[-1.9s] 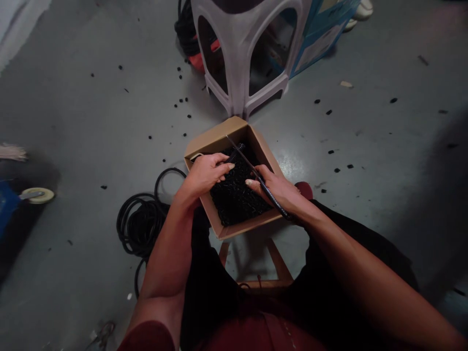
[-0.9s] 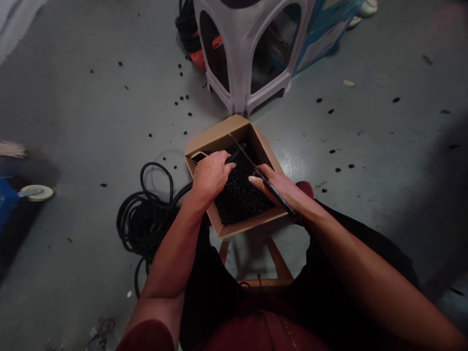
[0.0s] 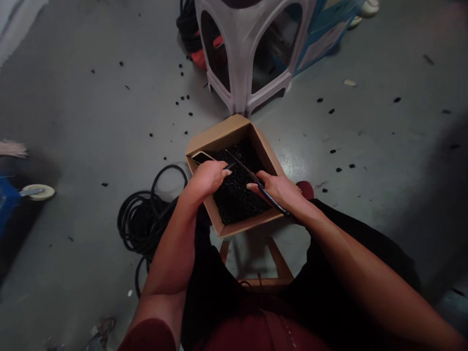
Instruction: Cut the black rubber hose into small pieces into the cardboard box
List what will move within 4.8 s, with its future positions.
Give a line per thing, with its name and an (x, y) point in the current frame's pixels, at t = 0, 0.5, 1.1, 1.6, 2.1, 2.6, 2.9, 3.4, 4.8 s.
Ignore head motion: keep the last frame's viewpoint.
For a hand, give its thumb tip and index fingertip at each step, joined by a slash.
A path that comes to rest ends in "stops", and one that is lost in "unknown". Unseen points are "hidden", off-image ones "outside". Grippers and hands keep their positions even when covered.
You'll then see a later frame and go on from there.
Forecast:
large black-handled scissors: (254, 176) (262, 165) (258, 166) (258, 167) (258, 167) (258, 169) (259, 169) (257, 169) (260, 167)
black rubber hose: (230, 167) (230, 154) (230, 145) (233, 151) (236, 155) stops
left hand: (228, 172)/(227, 177) (232, 164)/(240, 154) (233, 153)/(237, 143) (235, 158)/(239, 147) (240, 162)/(247, 156) (239, 162)/(246, 159) (238, 162)/(244, 157) (238, 162)/(243, 155) (237, 161)/(237, 163)
right hand: (249, 185)/(257, 186) (255, 172)/(257, 174) (250, 180)/(252, 170) (249, 181)/(252, 171) (248, 183)/(253, 169) (248, 187)/(250, 171) (251, 179)/(254, 176) (252, 178)/(255, 177) (252, 179)/(256, 172)

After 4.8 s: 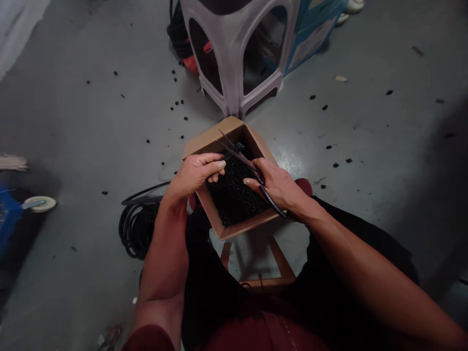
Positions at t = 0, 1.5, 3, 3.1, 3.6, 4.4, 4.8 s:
black rubber hose: (226, 157) (217, 152) (226, 160) stops
left hand: (227, 164)/(228, 165) (220, 160)/(222, 152) (227, 166)/(230, 156) stops

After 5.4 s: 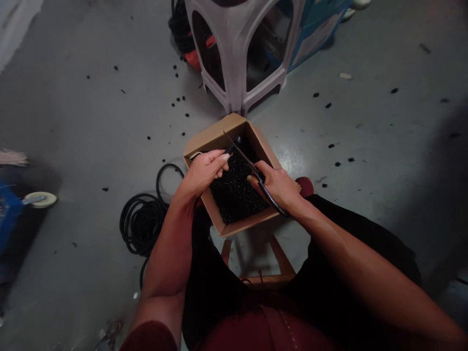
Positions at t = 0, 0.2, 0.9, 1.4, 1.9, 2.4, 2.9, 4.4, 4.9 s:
large black-handled scissors: (253, 169) (255, 172) (278, 142) (286, 140) (292, 138) (285, 134) (247, 158) (232, 164) (232, 167)
black rubber hose: (230, 152) (228, 151) (248, 163) (257, 167) (253, 156) (246, 151) (209, 146) hidden (211, 155)
left hand: (230, 157)/(231, 166) (228, 155)/(227, 169) (249, 175)/(246, 147) (260, 183)/(259, 164) (246, 166)/(249, 160) (236, 160)/(242, 155) (205, 159)/(208, 141) unknown
right hand: (250, 177)/(252, 174) (251, 177)/(254, 176) (261, 160)/(266, 150) (266, 157)/(274, 144) (271, 147)/(278, 139) (266, 149)/(271, 137) (238, 169)/(238, 163) (220, 179)/(225, 163) (222, 178)/(225, 164)

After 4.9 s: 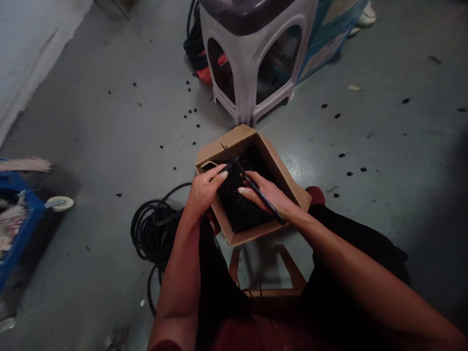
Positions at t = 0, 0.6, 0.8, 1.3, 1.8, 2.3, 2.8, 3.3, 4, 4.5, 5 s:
large black-handled scissors: (247, 178) (248, 180) (249, 180) (247, 182) (251, 185) (254, 180) (252, 186) (250, 186) (252, 186) (251, 186) (249, 184)
left hand: (226, 173)/(229, 165) (228, 175)/(232, 168) (227, 175)/(232, 168) (224, 176)/(227, 169) (225, 177)/(228, 170) (220, 172)/(225, 166) (225, 175)/(230, 167) (224, 176)/(229, 166) (229, 178)/(234, 169) (227, 179)/(233, 170) (228, 177)/(235, 182)
right hand: (239, 190)/(240, 175) (241, 188)/(241, 182) (242, 188)/(242, 186) (240, 191)/(245, 190) (243, 190)/(250, 193) (246, 188)/(248, 184) (243, 195)/(247, 191) (244, 198)/(248, 193) (243, 197)/(247, 190) stops

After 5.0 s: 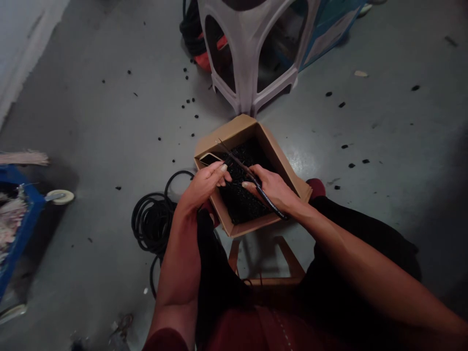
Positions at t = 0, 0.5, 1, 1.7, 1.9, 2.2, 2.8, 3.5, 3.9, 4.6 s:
large black-handled scissors: (249, 174) (250, 174) (247, 176) (245, 183) (247, 185) (247, 185) (273, 155) (263, 166) stops
black rubber hose: (225, 164) (226, 165) (225, 168) (223, 175) (224, 175) (226, 175) (238, 165) (253, 170) (255, 166) (257, 168)
left hand: (226, 166)/(233, 172) (228, 170)/(231, 163) (225, 172)/(228, 166) (224, 180)/(226, 184) (223, 181)/(225, 184) (224, 179)/(227, 182) (240, 171)/(241, 182) (261, 177)/(265, 166) (263, 171)/(262, 161) (266, 168)/(268, 164)
right hand: (243, 184)/(248, 181) (245, 185)/(251, 182) (245, 186)/(251, 185) (244, 194)/(250, 194) (244, 195)/(250, 197) (244, 195)/(251, 198) (255, 171)/(262, 160) (253, 186)/(252, 170) (250, 184)/(255, 170) (249, 183)/(253, 168)

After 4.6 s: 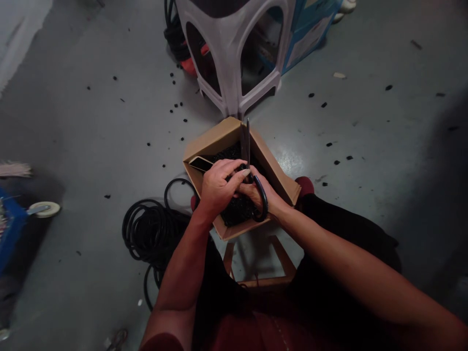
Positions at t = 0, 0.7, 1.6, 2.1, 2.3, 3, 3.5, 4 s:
large black-handled scissors: (247, 168) (253, 165) (266, 158) (282, 145) (279, 143) (258, 155) (235, 176) (231, 177)
black rubber hose: (238, 170) (242, 160) (250, 162) (249, 164) (249, 167) (211, 153) (197, 149) (202, 154)
left hand: (246, 170)/(249, 166) (240, 166)/(236, 151) (245, 183)/(247, 166) (245, 185)/(247, 168) (243, 186)/(250, 170) (205, 162)/(210, 155) (190, 160)/(195, 148) (199, 161)/(205, 153)
right hand: (231, 185)/(235, 170) (234, 179)/(238, 167) (247, 161)/(252, 160) (262, 148)/(271, 142) (260, 147)/(269, 141) (245, 160)/(248, 160) (225, 187)/(229, 181) (223, 191)/(225, 183)

